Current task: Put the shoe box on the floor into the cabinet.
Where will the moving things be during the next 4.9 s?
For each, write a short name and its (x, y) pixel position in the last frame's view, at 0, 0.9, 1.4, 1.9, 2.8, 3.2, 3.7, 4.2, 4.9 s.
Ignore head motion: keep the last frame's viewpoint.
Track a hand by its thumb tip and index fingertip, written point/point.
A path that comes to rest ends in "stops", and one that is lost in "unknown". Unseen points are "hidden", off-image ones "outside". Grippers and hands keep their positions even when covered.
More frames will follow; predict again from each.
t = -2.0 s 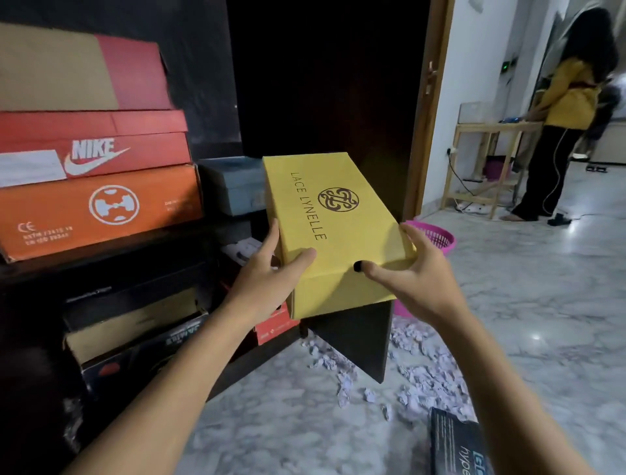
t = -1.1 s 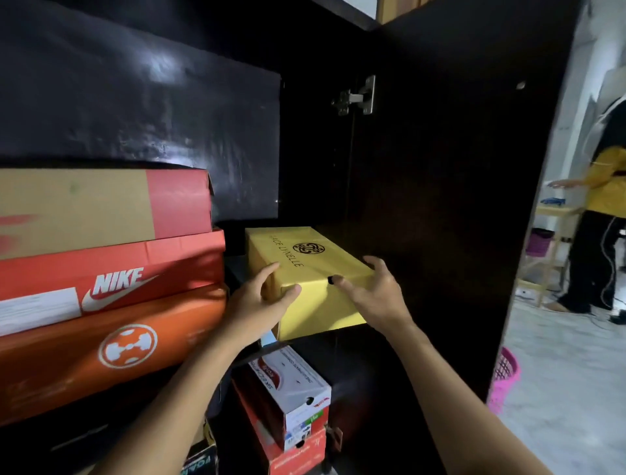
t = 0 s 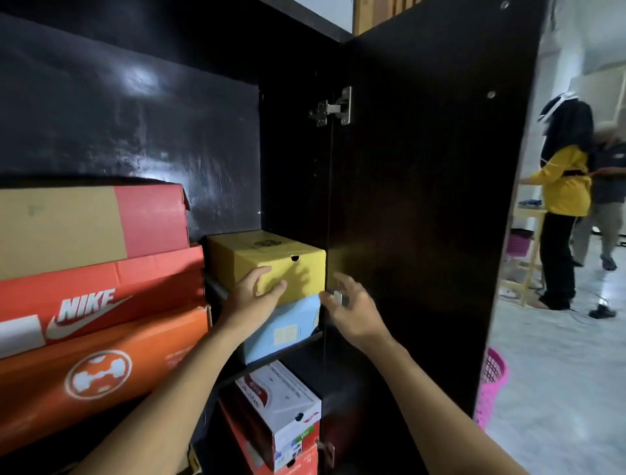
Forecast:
black Skechers shoe box: hidden hidden outside outside outside outside outside (368, 414) (302, 236)
left hand: (285, 280)/(275, 265) outside outside outside outside outside outside (377, 372)/(314, 268) (314, 224)/(284, 197)
right hand: (321, 291)/(332, 272) outside outside outside outside outside outside (410, 331)/(428, 294) (337, 221)/(355, 210)

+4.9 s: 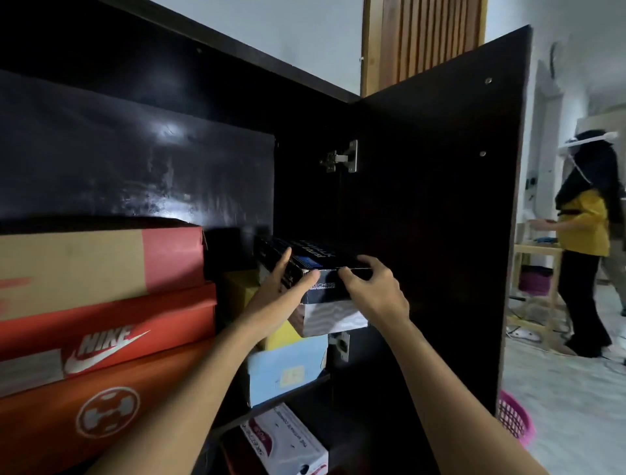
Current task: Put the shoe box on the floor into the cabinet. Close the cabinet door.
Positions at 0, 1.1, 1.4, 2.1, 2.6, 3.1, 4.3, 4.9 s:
black Skechers shoe box: (308, 282) (300, 261) (303, 271) (303, 271) hidden hidden hidden hidden
dark wooden cabinet door: (430, 250) (430, 250) (430, 250) (396, 300) (317, 296) (286, 286) (297, 278) (297, 278)
left hand: (321, 270)/(294, 241) (297, 254)/(288, 244) (353, 275)/(343, 259) (427, 285)/(403, 231) (285, 262)/(278, 208) (217, 252)/(212, 210) unknown
right hand: (343, 265)/(361, 254) (321, 284)/(332, 261) (397, 292)/(406, 265) (426, 321)/(436, 278) (261, 333)/(286, 280) (209, 320)/(233, 266) outside unknown

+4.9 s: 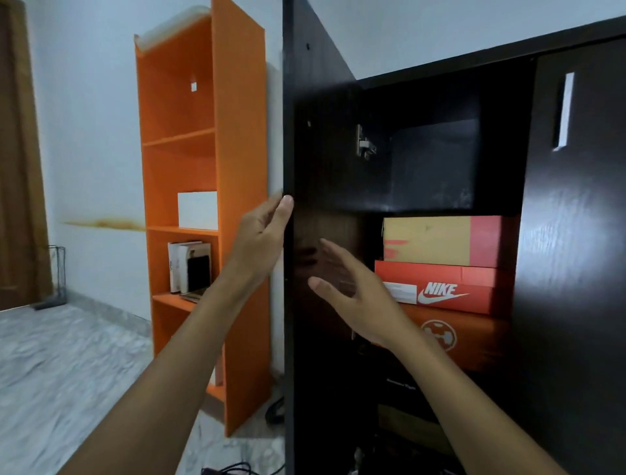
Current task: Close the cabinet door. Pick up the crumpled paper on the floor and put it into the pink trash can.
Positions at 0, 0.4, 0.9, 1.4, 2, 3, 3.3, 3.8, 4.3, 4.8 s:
dark wooden cabinet door: (321, 260) (394, 271) (423, 253) (411, 243) (418, 279) hidden hidden hidden hidden hidden
left hand: (290, 198)/(299, 185) (427, 221)/(429, 182) (486, 242)/(486, 200) (482, 263)/(480, 219) (592, 338)/(588, 322) outside outside unknown
right hand: (309, 279)/(319, 236) (418, 302)/(441, 241) (503, 285)/(518, 248) (512, 278)/(538, 240) outside unknown

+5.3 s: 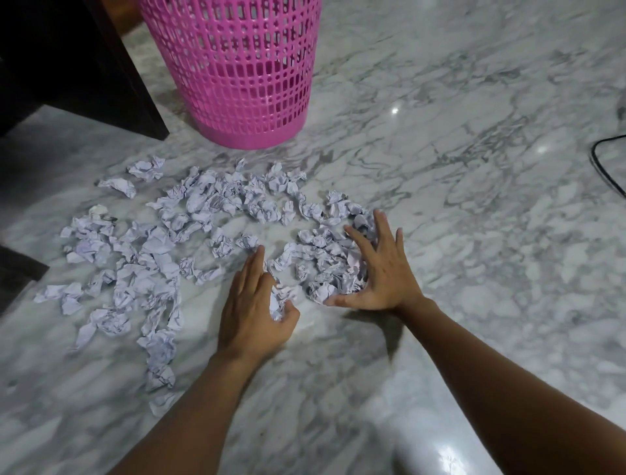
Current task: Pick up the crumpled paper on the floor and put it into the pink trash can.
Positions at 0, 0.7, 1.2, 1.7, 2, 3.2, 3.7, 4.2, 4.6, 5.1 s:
bunch of crumpled white paper: (318, 264) (301, 260) (294, 259) (283, 256) (233, 151) outside hidden hidden hidden hidden
bunch of crumpled white paper: (142, 269) (142, 269) (142, 269) (142, 269) (142, 269) (142, 269) (142, 269) (142, 269) (142, 269) (184, 251)
left hand: (289, 306)/(274, 293) (295, 280)/(285, 234) (280, 266)/(276, 264) (265, 254)/(262, 260) (226, 159)/(220, 176) outside outside (115, 200)/(113, 176) (192, 361)/(113, 314) (179, 299)/(93, 250)
right hand: (329, 298)/(348, 222) (300, 281)/(295, 234) (295, 264)/(295, 247) (288, 262)/(287, 242) (259, 165)/(261, 146) outside outside (190, 219)/(190, 190) (222, 261)/(244, 214) (260, 234)/(295, 183)

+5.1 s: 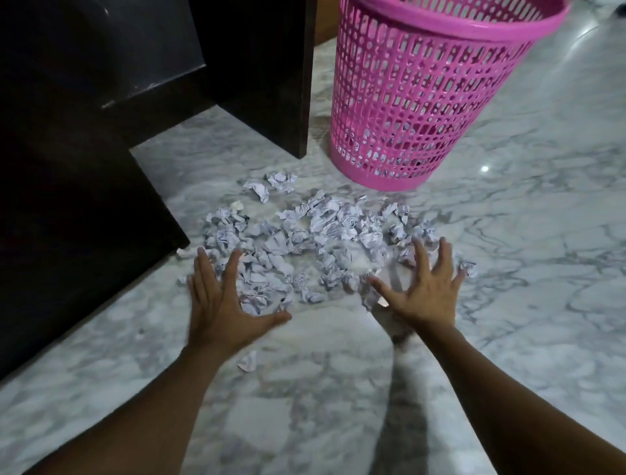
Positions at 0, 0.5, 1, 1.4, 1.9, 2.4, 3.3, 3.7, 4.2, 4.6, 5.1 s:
bunch of crumpled white paper: (293, 264) (301, 269) (302, 269) (300, 280) (304, 276) (319, 136) hidden hidden hidden hidden hidden
left hand: (291, 314)/(235, 245) (293, 293)/(248, 227) (307, 271)/(289, 223) (296, 275)/(289, 248) (292, 274)/(294, 252) (337, 95)/(329, 68) (427, 4)/outside outside (303, 220)/(294, 214) (272, 337)/(239, 322) (249, 348)/(240, 348)
right hand: (372, 276)/(416, 237) (351, 298)/(377, 236) (312, 284)/(318, 223) (303, 276)/(300, 242) (302, 273)/(306, 262) (337, 126)/(334, 100) (457, 4)/outside outside (330, 196)/(330, 175) (311, 245)/(311, 225) (315, 247)/(314, 226)

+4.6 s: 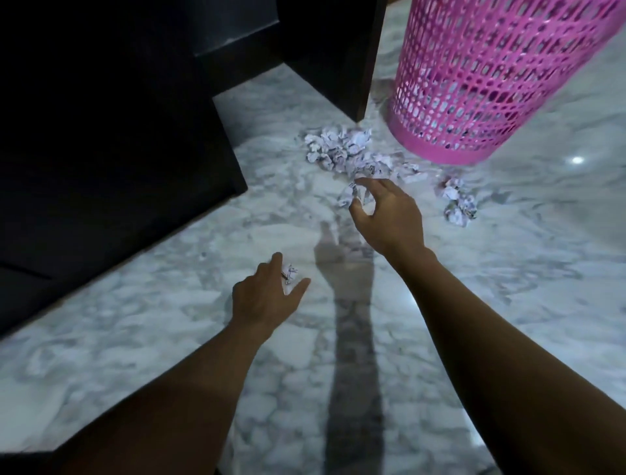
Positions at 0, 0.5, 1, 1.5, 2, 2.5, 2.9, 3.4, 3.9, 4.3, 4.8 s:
bunch of crumpled white paper: (352, 157) (352, 157) (352, 157) (352, 157) (361, 155) (372, 163) (363, 161) (360, 160) (360, 162) (362, 164) (365, 170)
left hand: (308, 277)/(281, 261) (287, 282)/(280, 281) (283, 251)/(289, 243) (307, 193)/(311, 188) (331, 158)/(326, 139) (344, 146)/(342, 135) (347, 142)/(333, 121) (355, 144)/(358, 132) (357, 129)/(354, 144) (358, 133)/(363, 126) (360, 143)/(373, 144)
right hand: (354, 201)/(357, 183) (358, 204)/(360, 185) (337, 202)/(355, 168) (377, 190)/(373, 169) (469, 198)/(470, 196) (386, 191)/(413, 157) (367, 184)/(394, 144) (343, 171)/(368, 126) (351, 164)/(363, 146) (359, 160)/(368, 147) (355, 175)/(364, 150)

